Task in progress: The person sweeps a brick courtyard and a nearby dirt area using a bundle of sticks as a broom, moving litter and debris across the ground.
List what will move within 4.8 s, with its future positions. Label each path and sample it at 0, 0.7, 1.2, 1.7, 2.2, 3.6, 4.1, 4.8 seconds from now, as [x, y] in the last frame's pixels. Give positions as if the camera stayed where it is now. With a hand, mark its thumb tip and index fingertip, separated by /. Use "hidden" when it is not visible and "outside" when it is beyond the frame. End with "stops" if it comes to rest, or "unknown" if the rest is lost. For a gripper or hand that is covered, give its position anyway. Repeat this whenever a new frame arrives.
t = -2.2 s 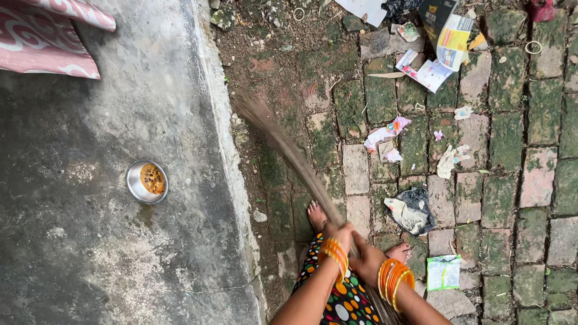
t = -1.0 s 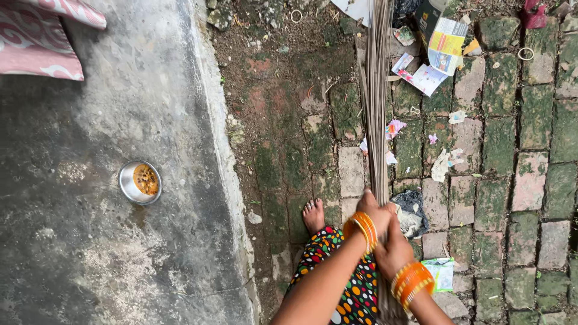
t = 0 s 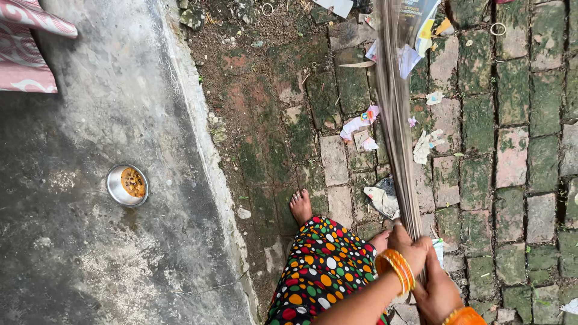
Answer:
stick broom: [401, 158] [360, 182] [366, 217] [403, 197] [420, 183] [401, 190] [304, 196] [253, 135]
long pink paper wrapper: [359, 123] [359, 123] [359, 123] [359, 123] [375, 75] [379, 71] stops
left hand: [422, 241]/[407, 231] [421, 233]/[408, 227] [439, 280]/[421, 271] [488, 270]/[469, 259] [487, 264]/[468, 255] [430, 246]/[415, 240] [346, 229]/[342, 232] [274, 154]/[266, 158]
right hand: [412, 281]/[431, 246] [423, 278]/[427, 238] [445, 324]/[443, 282] [491, 316]/[492, 272] [488, 312]/[496, 269] [416, 286]/[432, 255] [351, 267]/[352, 234] [256, 184]/[269, 159]

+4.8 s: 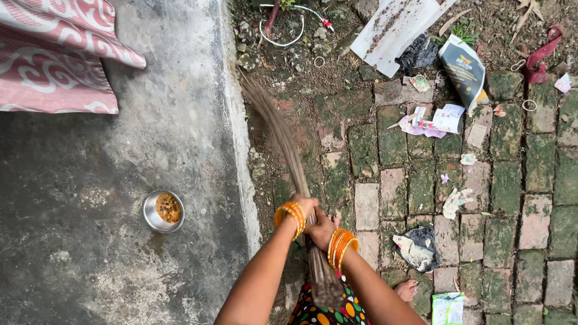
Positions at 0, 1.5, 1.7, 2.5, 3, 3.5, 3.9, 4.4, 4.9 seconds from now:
stick broom: [299, 181] [351, 192] [380, 206] [429, 259] outside [335, 265] outside [348, 215] outside
crumpled black and white plastic bag: [417, 249] [417, 249] [417, 249] [417, 249] [417, 249] [425, 251] [468, 193] stops
left hand: [315, 200]/[305, 201] [363, 241]/[346, 228] [386, 249]/[371, 240] [428, 319]/[408, 297] outside [303, 276]/[286, 297] [325, 317]/[302, 321] [305, 254]/[295, 265] outside
right hand: [302, 231]/[314, 206] [353, 275]/[375, 253] [362, 275]/[380, 254] outside/[433, 320] outside [310, 263]/[321, 263] [335, 312]/[339, 313] [314, 235]/[335, 230] outside

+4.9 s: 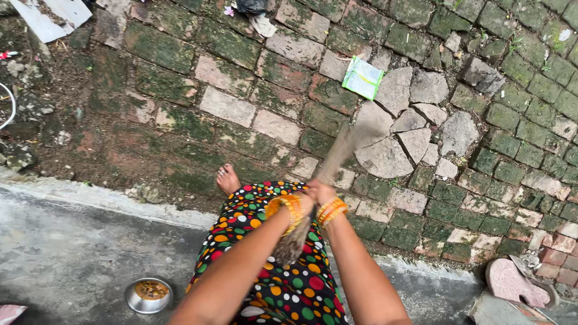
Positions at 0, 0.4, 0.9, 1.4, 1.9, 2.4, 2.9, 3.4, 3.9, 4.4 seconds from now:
stick broom: [329, 172] [347, 142] [331, 142] [339, 120] [335, 145] [382, 186] [385, 200] [370, 185] [418, 187] [389, 164]
crumpled yellow dry leaf: hidden hidden [361, 83] [361, 83] [361, 83] [361, 83] [361, 83] [361, 83] [409, 65] [413, 36]
left hand: [305, 181]/[302, 197] [322, 190]/[317, 197] [321, 200]/[316, 207] [312, 160]/[302, 163] [323, 164]/[310, 176] [385, 233]/[381, 244] [378, 240]/[374, 252] [379, 245]/[378, 253] [394, 237]/[388, 249] [361, 212]/[357, 221]
right hand: [304, 178]/[309, 174] [324, 176]/[335, 164] [324, 189]/[334, 167] [329, 141]/[333, 136] [328, 155]/[333, 150] [382, 226]/[380, 218] [382, 233]/[383, 220] [381, 235]/[382, 211] [402, 227]/[410, 211] [376, 199]/[382, 183]

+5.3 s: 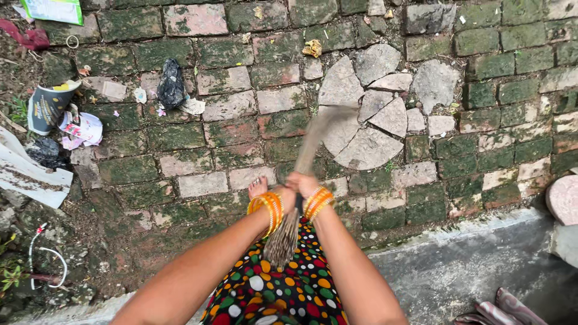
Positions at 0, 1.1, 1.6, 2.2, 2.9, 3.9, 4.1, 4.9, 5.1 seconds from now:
stick broom: [303, 170] [406, 118] [397, 126] [429, 186] [447, 189] [402, 123] [452, 150] [441, 145] [454, 105]
left hand: [293, 198]/[286, 198] [387, 165]/[381, 172] [394, 166]/[386, 166] [409, 229]/[398, 239] [405, 207]/[391, 214] [392, 186]/[382, 194] [415, 184]/[406, 188] [428, 166]/[411, 174] [425, 152]/[411, 160]
right hand: [286, 174]/[291, 169] [394, 152]/[401, 141] [399, 152]/[401, 135] [425, 214]/[430, 198] [412, 207]/[418, 201] [408, 175]/[415, 155] [438, 178]/[438, 169] [442, 178]/[444, 170] [477, 184]/[487, 154]

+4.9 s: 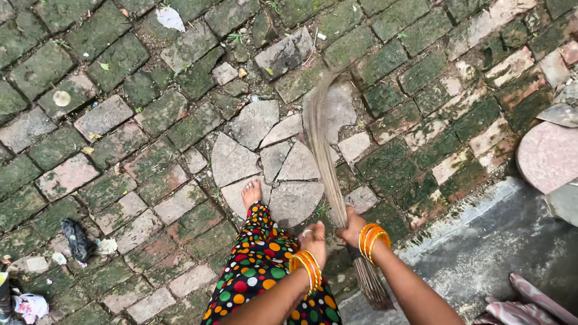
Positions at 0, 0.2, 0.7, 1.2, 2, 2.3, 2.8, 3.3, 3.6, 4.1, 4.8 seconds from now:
stick broom: [332, 190] [311, 158] [332, 145] [317, 188] [277, 185] [258, 185] [259, 193] [285, 181] [331, 119] [248, 170] [269, 200]
left hand: [322, 224]/[320, 228] [308, 216]/[309, 218] [316, 196]/[318, 200] [329, 191]/[325, 199] [305, 241]/[307, 234] [275, 210]/[286, 221] [281, 224]/[288, 232] [328, 227]/[332, 222] [342, 193]/[348, 198] [285, 232]/[287, 225] [261, 270]/[259, 264]
right hand: [341, 231]/[348, 213] [363, 241]/[365, 200] [371, 195]/[369, 165] [362, 227]/[356, 197] [304, 231]/[298, 208] [264, 204]/[266, 201] [271, 223]/[272, 209] [314, 224]/[309, 203] [335, 180]/[338, 166] [275, 220]/[270, 193] [251, 255]/[257, 238]

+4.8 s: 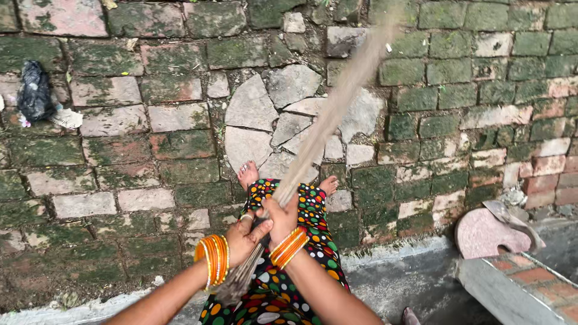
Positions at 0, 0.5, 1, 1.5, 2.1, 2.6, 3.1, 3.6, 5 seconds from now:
stick broom: [303, 162] [264, 155] [333, 153] [330, 167] [333, 199] [307, 197] [304, 230] [287, 250] [291, 204]
left hand: [266, 219]/[256, 214] [256, 221]/[246, 210] [316, 204]/[299, 201] [312, 226]/[292, 224] [289, 266]/[271, 254] [254, 280]/[237, 263] [260, 299]/[244, 288] [263, 300]/[247, 293] [248, 272]/[234, 264]
right hand: [263, 202]/[272, 190] [247, 193]/[264, 171] [311, 187]/[318, 182] [307, 206]/[313, 199] [296, 239]/[302, 229] [263, 254]/[273, 243] [274, 282]/[281, 270] [266, 286]/[270, 276] [253, 251]/[267, 235]

